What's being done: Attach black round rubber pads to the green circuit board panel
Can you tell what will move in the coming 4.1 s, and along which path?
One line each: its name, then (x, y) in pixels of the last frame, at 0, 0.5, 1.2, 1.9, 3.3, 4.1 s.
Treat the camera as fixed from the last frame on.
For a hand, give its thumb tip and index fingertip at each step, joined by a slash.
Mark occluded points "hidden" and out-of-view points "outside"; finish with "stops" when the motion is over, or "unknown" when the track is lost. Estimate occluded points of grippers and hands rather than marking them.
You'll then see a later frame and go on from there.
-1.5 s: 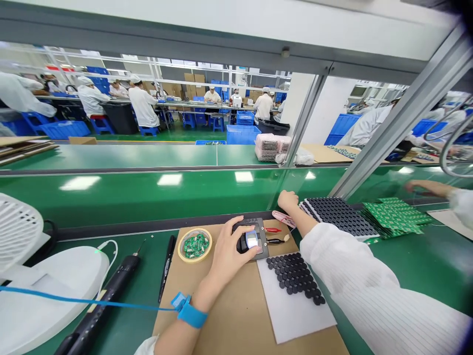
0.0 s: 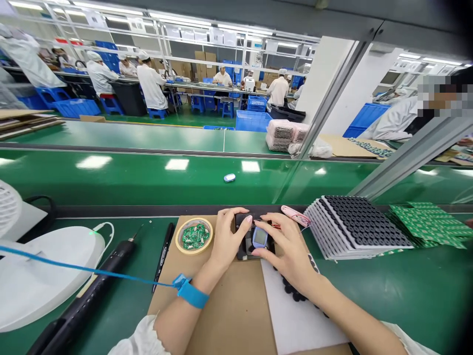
small blue device with screen: (259, 237) (259, 237) (259, 236) (263, 230) (286, 191) (286, 191)
right hand: (255, 246)/(255, 224) (255, 245)/(263, 211) (253, 246)/(262, 210) (262, 237)/(253, 218) outside unknown

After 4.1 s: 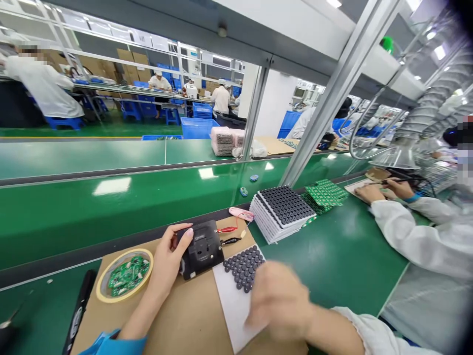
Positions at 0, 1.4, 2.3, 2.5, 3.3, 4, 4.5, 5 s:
green circuit board panel: hidden (365, 296) (195, 335) (195, 333) (196, 331) outside outside outside
black round rubber pad: hidden hidden hidden hidden (232, 271) (223, 287) (207, 319) (206, 315)
left hand: (192, 230)/(189, 229) (194, 289)/(195, 279) (157, 297)/(236, 317) (158, 299)/(236, 316) (170, 298)/(225, 299) (181, 314)/(244, 322) (195, 336)/(237, 297) (196, 312)/(243, 318)

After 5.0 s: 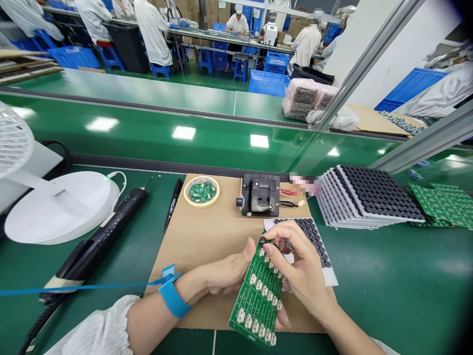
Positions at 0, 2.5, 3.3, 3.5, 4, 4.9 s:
green circuit board panel: (260, 290) (256, 271) (258, 279) (256, 280) (257, 284) (256, 278)
black round rubber pad: (263, 241) (254, 227) (257, 232) stops
black round rubber pad: hidden (273, 231) (264, 237) stops
left hand: (258, 233)/(290, 261) (247, 223)/(289, 272) (251, 227)/(296, 289) (249, 227)/(297, 286) (249, 228)/(298, 288) (251, 225)/(295, 284)
right hand: (266, 243)/(264, 240) (276, 231)/(273, 229) (268, 237)/(264, 237) (267, 238)/(264, 238) (268, 240)/(265, 238) (276, 239)/(267, 235)

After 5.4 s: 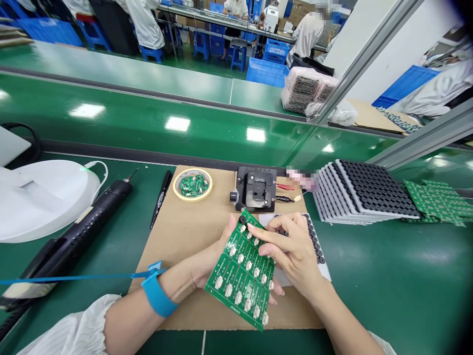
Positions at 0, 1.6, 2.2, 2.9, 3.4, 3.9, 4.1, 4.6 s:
green circuit board panel: (243, 269) (249, 268) (248, 268) (247, 269) (242, 253) (241, 249) (241, 250) (248, 262)
black round rubber pad: (243, 220) (243, 224) (244, 224) (244, 223) (234, 212) (233, 210) (233, 211) (243, 224)
black round rubber pad: (250, 226) (251, 229) (251, 229) (251, 228) (242, 216) (241, 215) (241, 216) (250, 227)
black round rubber pad: hidden (260, 230) (260, 233) (257, 235) (249, 222) (249, 219) (248, 220) (256, 230)
black round rubber pad: hidden hidden hidden hidden hidden hidden (284, 239) (265, 232)
left hand: (243, 213)/(287, 269) (246, 221)/(279, 239) unknown
right hand: (264, 244)/(250, 229) (264, 232)/(261, 232) (264, 233)/(260, 233) (266, 235)/(259, 234) (286, 222)/(283, 224) (289, 237)/(287, 244) (290, 238)/(289, 240) (270, 236)/(268, 233)

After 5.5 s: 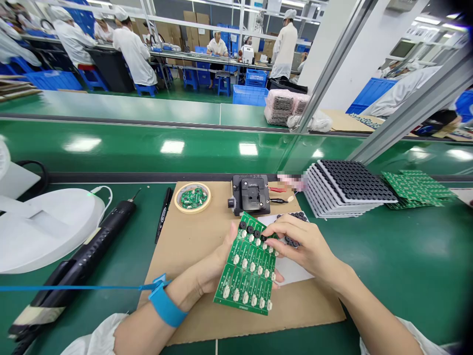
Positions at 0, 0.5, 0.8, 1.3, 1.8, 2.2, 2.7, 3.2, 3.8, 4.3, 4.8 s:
green circuit board panel: (248, 266) (253, 271) (254, 272) (251, 255) (249, 253) (245, 248) (243, 247) (247, 255) (248, 256) (244, 249) (243, 246)
black round rubber pad: (243, 226) (251, 238) (250, 236) (243, 223) (239, 220) (234, 217) (231, 216) (234, 221) (236, 223) (223, 218) (224, 214)
black round rubber pad: (250, 230) (256, 240) (256, 238) (249, 225) (246, 222) (240, 219) (238, 217) (242, 223) (244, 225) (232, 218) (232, 215)
black round rubber pad: (256, 234) (262, 242) (262, 241) (255, 227) (252, 224) (246, 220) (245, 220) (250, 225) (251, 226) (241, 218) (240, 215)
black round rubber pad: (263, 238) (266, 244) (268, 243) (260, 229) (257, 226) (252, 223) (251, 221) (257, 226) (258, 228) (248, 219) (248, 217)
black round rubber pad: hidden hidden (278, 223) (277, 223) (274, 223) (271, 228) (276, 218) (264, 226) (263, 229) (255, 220) (255, 217)
left hand: (236, 219)/(283, 257) (246, 234)/(279, 253) (242, 230)/(280, 253) (239, 219)/(273, 239) (237, 216)/(271, 237) (229, 213)/(266, 229) (225, 212)/(267, 230) (231, 219)/(268, 232) (231, 219)/(271, 233) (219, 213)/(266, 225) (218, 211)/(265, 224)
right hand: (270, 240)/(265, 237) (267, 241)/(271, 244) (276, 230)/(281, 224) (279, 225)/(279, 223) (276, 224)/(277, 226) (273, 226)/(273, 227) (277, 221)/(278, 221) (268, 229)/(265, 227) (269, 229)/(264, 229) (277, 222)/(269, 216) (284, 231)/(285, 230)

